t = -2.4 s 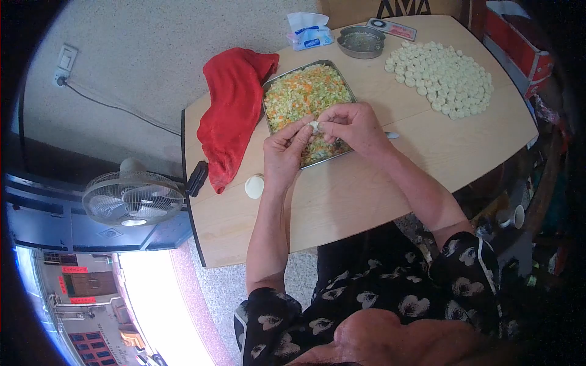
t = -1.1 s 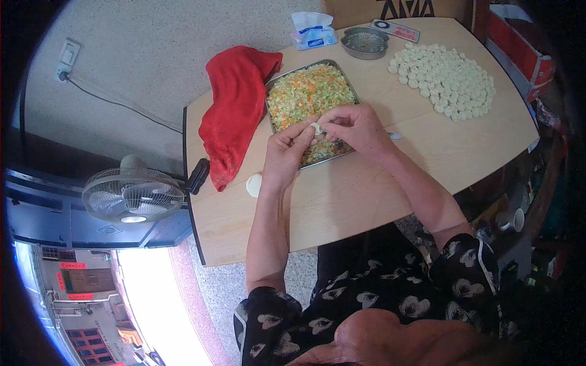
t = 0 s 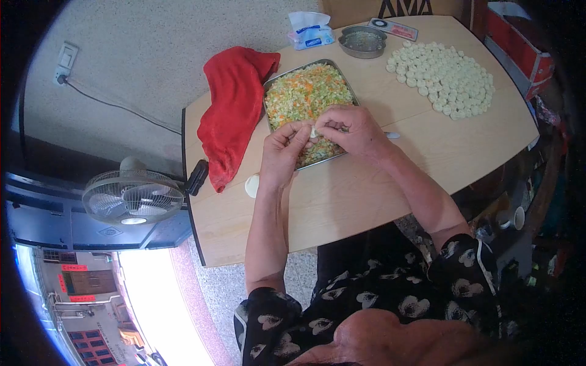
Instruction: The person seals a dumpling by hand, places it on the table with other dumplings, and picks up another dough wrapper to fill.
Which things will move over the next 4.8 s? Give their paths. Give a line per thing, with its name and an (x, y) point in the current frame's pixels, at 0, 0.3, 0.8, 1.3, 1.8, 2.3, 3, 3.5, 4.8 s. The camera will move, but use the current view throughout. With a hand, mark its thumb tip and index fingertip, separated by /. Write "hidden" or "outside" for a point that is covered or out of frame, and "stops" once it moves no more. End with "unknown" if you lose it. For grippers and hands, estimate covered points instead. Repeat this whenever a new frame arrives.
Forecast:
small white dumpling: (314, 133) (314, 137) (314, 127) (314, 127) (315, 128) (314, 131) (315, 129) (316, 133) (311, 121)

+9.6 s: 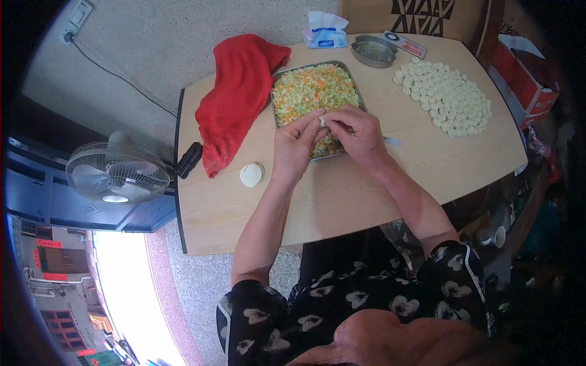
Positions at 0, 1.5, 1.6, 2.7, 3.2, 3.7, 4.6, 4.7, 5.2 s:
small white dumpling: (322, 122) (326, 119) (326, 119) (417, 103) (416, 104) (416, 103) hidden hidden hidden
left hand: (317, 121)/(322, 111) (321, 123)/(325, 113) (318, 123)/(322, 113) (323, 125)/(327, 118) (325, 125)/(331, 120) (326, 126)/(331, 120) (325, 126)/(330, 120) (322, 126)/(326, 120) (314, 118)/(312, 98)
right hand: (330, 123)/(328, 116) (333, 123)/(332, 115) (332, 124)/(332, 116) (420, 107)/(421, 102) (420, 109)/(420, 103) (420, 107)/(421, 104) (416, 117)/(413, 108) (413, 113)/(411, 105) (397, 90)/(395, 80)

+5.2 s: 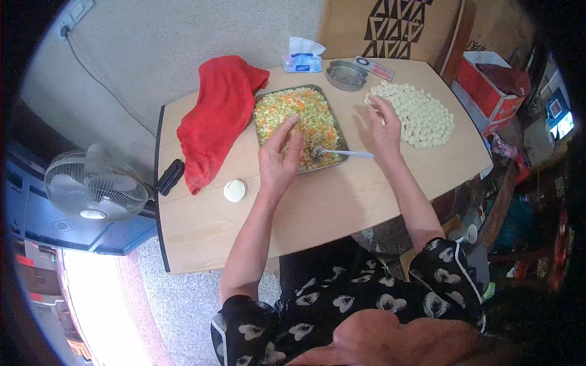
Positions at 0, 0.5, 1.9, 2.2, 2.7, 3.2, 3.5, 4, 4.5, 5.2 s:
round dough wrapper: (234, 190) (234, 190) (234, 190) (234, 190) (233, 187) (281, 149) (308, 152) (312, 144) (293, 154) (294, 156)
left hand: (299, 135)/(297, 118) (279, 274)/(265, 213) (178, 198)/(173, 185) (236, 199)/(229, 190) (234, 198)/(231, 195) (262, 147)/(264, 145) (295, 153)/(291, 147) (297, 157)/(296, 163) (283, 149)/(295, 146) (287, 153)/(291, 149)
right hand: (370, 111)/(368, 102) (362, 120)/(359, 118) (367, 123)/(364, 126) (367, 120)/(364, 117) (369, 121)/(367, 118) (334, 135)/(327, 122) (313, 149)/(308, 149) (321, 141)/(316, 140) (313, 140)/(310, 131) (296, 146)/(293, 146)

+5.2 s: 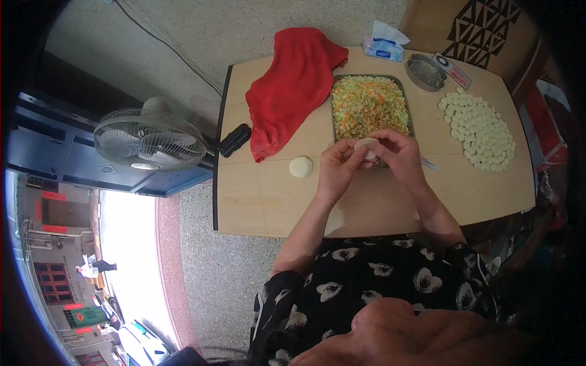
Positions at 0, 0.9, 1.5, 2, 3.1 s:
round dough wrapper: (367, 149) (373, 155) (387, 159) (382, 153) (379, 147)
left hand: (363, 147)/(367, 144) (369, 151)/(371, 147) (378, 165)/(377, 162) (374, 163)/(374, 158) (372, 162)/(370, 158)
right hand: (373, 143)/(370, 141) (378, 152)/(378, 151) (401, 149)/(401, 143) (463, 81)/(468, 72) (448, 72)/(450, 61)

